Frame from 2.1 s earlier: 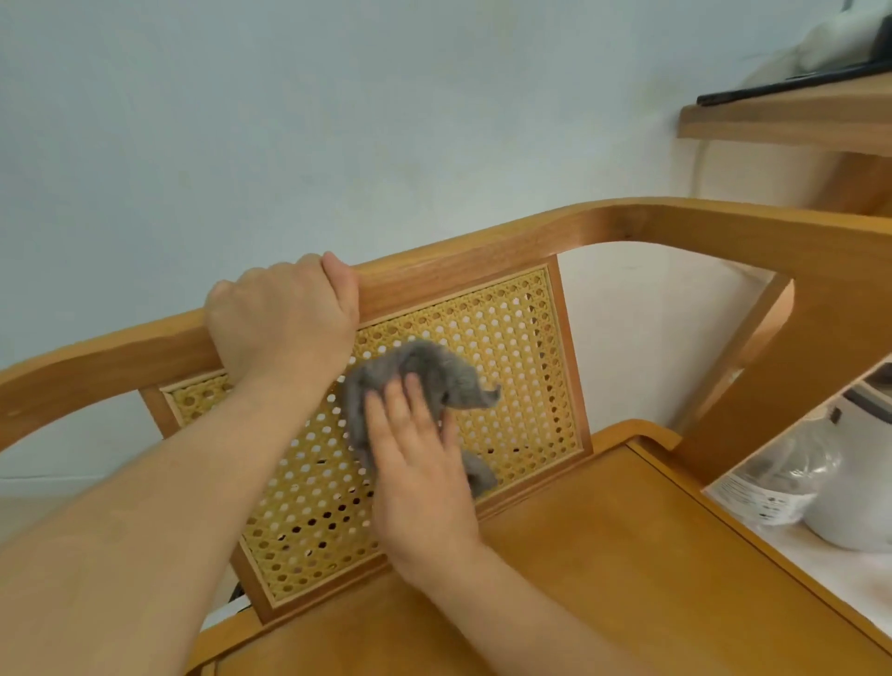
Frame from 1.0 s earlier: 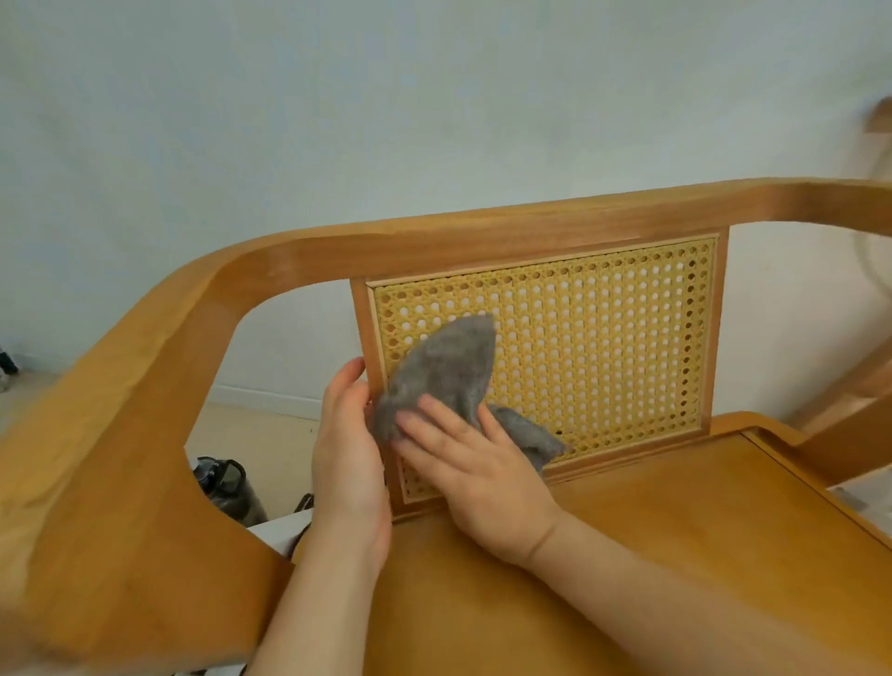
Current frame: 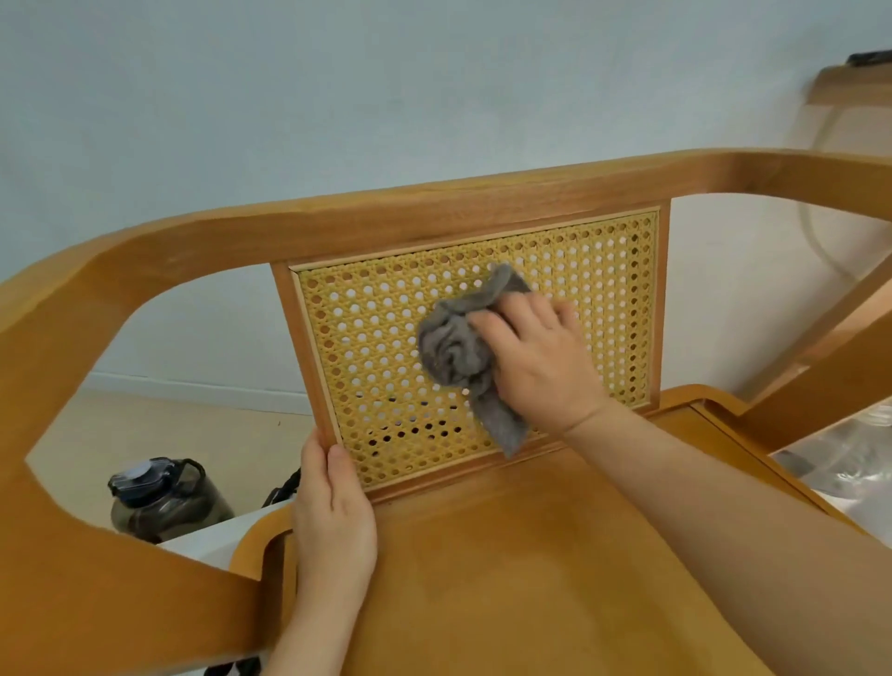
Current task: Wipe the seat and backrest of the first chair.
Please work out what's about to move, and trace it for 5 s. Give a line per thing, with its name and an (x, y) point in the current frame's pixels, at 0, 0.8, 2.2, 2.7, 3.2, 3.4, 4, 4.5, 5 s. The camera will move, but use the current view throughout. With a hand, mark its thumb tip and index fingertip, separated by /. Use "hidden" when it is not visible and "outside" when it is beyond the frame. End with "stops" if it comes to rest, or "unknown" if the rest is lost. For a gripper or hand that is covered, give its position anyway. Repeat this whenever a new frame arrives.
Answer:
gray cleaning cloth: (471, 348) (609, 409) (640, 437) (676, 385) (863, 409) outside outside outside (730, 205)
left hand: (332, 442)/(349, 419) (344, 442)/(344, 442) (709, 489)/(681, 436) (745, 418)/(728, 375) (817, 338)/(858, 361) outside unknown
right hand: (483, 347)/(477, 315) (618, 419)/(638, 400) (779, 512)/(791, 461) (788, 511)/(802, 452) (798, 511)/(844, 447) (800, 512)/(837, 441) unknown

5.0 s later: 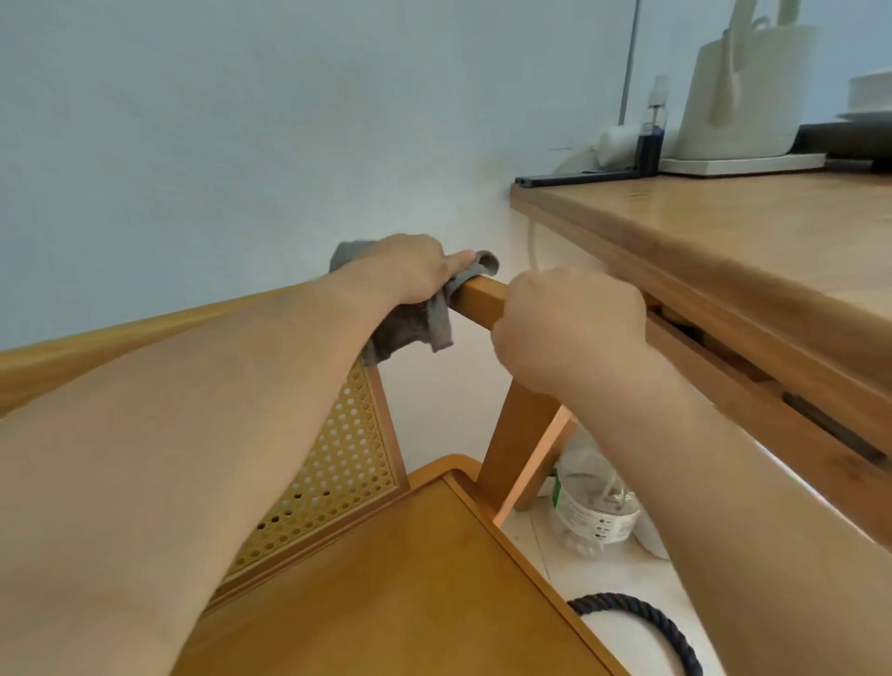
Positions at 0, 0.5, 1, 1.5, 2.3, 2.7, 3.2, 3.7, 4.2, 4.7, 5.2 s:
gray cleaning cloth: (413, 309) (467, 314) (444, 315) (256, 341) (266, 361) (99, 381) (129, 420) outside outside (285, 652) outside
left hand: (475, 247)/(442, 275) (509, 249)/(496, 291) (436, 262)/(434, 280) (235, 314)/(207, 309) (276, 306)/(279, 273) (105, 362)/(150, 372) outside outside outside unknown
right hand: (513, 313)/(529, 318) (496, 324)/(523, 279) (487, 321)/(512, 273) (483, 317)/(509, 284) (488, 317)/(502, 285) (102, 462)/(214, 308) (40, 454)/(55, 417) outside outside outside/(230, 651) outside

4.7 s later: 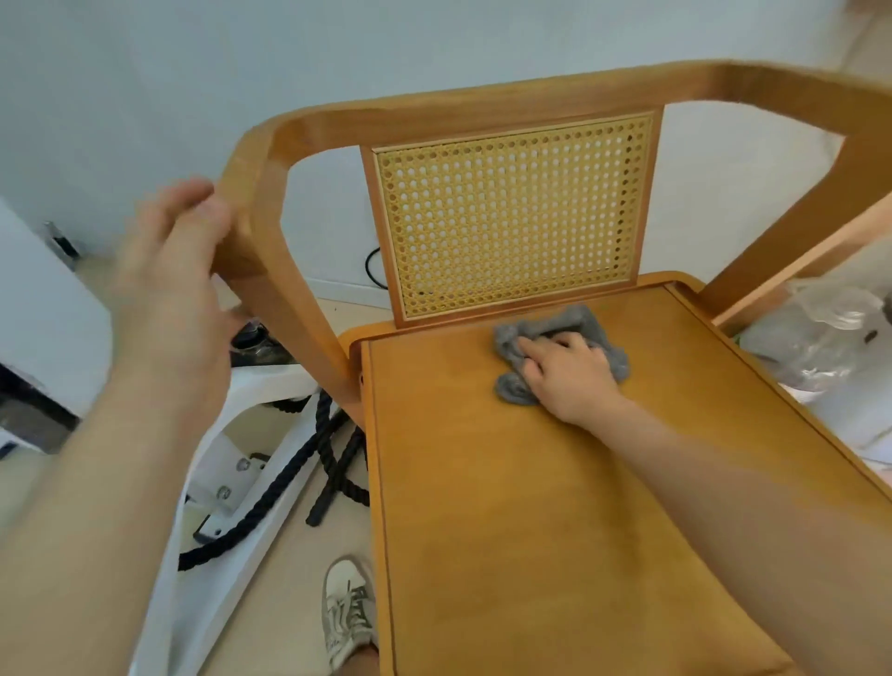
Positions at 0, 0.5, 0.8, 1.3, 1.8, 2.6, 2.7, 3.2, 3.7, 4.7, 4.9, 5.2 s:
gray cleaning cloth: (557, 346) (544, 428) (647, 399) (680, 468) (802, 413) (676, 321) (610, 327) (694, 276) (609, 241) (763, 357) (619, 360) (551, 363)
left hand: (220, 195)/(216, 167) (381, 458)/(396, 458) (405, 369)/(408, 372) (411, 421)/(392, 440) (400, 401)/(397, 392) (408, 313)/(404, 310) (393, 314)/(387, 314) (436, 323)/(425, 314) (476, 309)/(453, 278) (476, 342)/(455, 335) (469, 339)/(462, 340) (507, 351)/(504, 305)
right hand: (527, 356)/(516, 339) (504, 459)/(488, 416) (596, 424)/(585, 386) (636, 526)/(603, 473) (731, 411)/(743, 377) (593, 324)/(609, 298) (542, 339)/(553, 308) (641, 278)/(662, 258) (553, 248)/(572, 233) (707, 370)/(740, 348) (554, 393)/(568, 350) (530, 411)/(513, 374)

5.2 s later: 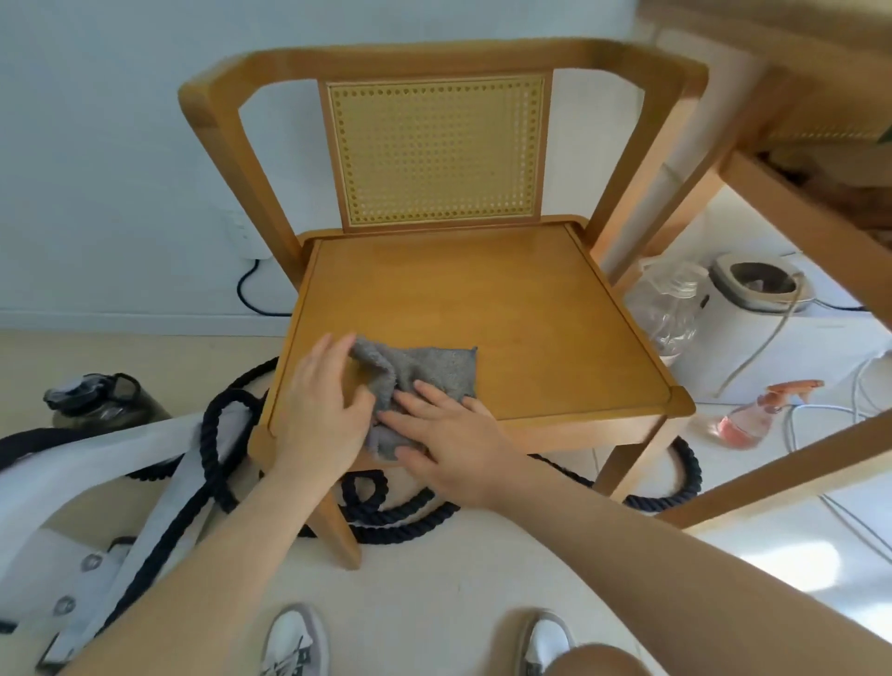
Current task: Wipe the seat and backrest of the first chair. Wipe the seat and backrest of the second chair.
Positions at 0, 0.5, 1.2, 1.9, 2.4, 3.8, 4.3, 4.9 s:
gray cleaning cloth: (414, 383) (645, 371) (329, 388) (840, 526) (576, 284) hidden hidden hidden
left hand: (366, 378)/(356, 328) (627, 419)/(640, 355) (255, 418)/(271, 365) (816, 492)/(758, 369) (588, 170)/(610, 176) unknown
right hand: (396, 441)/(377, 402) (621, 428)/(635, 362) (320, 450)/(286, 407) (868, 387)/(797, 423) (615, 253)/(586, 260) unknown

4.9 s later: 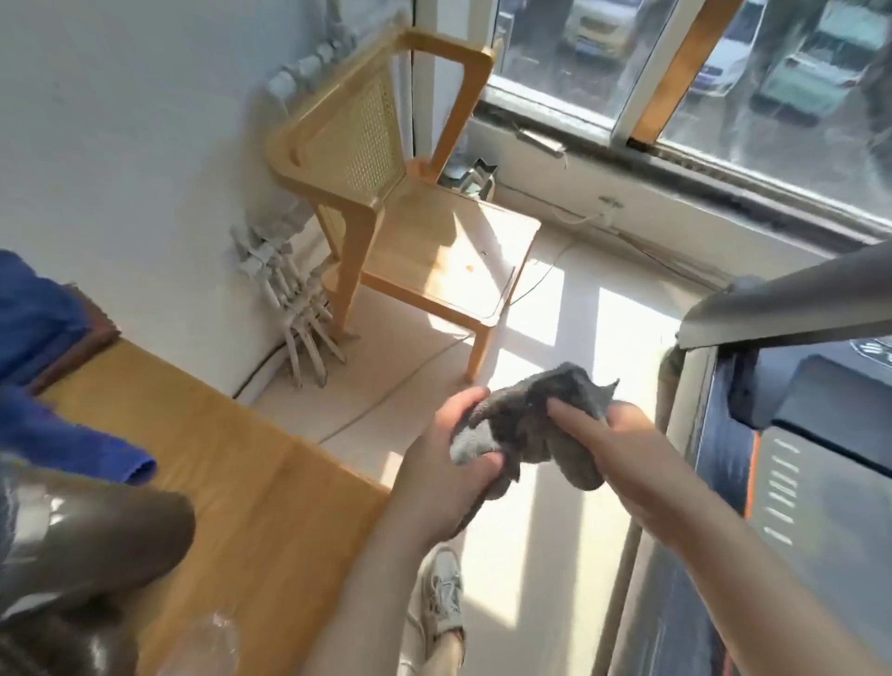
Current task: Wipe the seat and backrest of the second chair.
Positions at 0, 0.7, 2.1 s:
gray cleaning cloth: (532, 421) (541, 225) (472, 164)
left hand: (497, 457)/(498, 393) (448, 235)/(471, 229) (427, 181)/(431, 194)
right hand: (543, 406)/(544, 426) (585, 161)/(580, 173) (474, 119)/(479, 140)

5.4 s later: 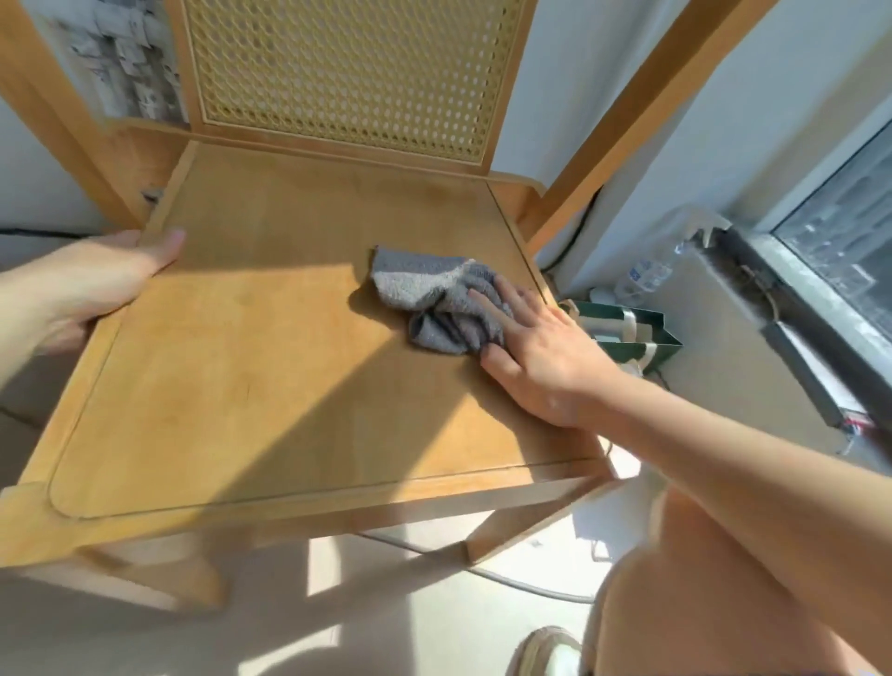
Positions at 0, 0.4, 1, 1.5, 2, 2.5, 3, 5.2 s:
gray cleaning cloth: (443, 300) (373, 333) (236, 276) (250, 153) (365, 174) (425, 177) (352, 176) (431, 214)
right hand: (480, 344)/(471, 290) (388, 381)/(372, 336) (244, 322)/(258, 305) (209, 165)/(204, 136) (338, 173)/(343, 162) (438, 166)/(430, 174) (354, 182)/(347, 167) (520, 205)/(507, 211)

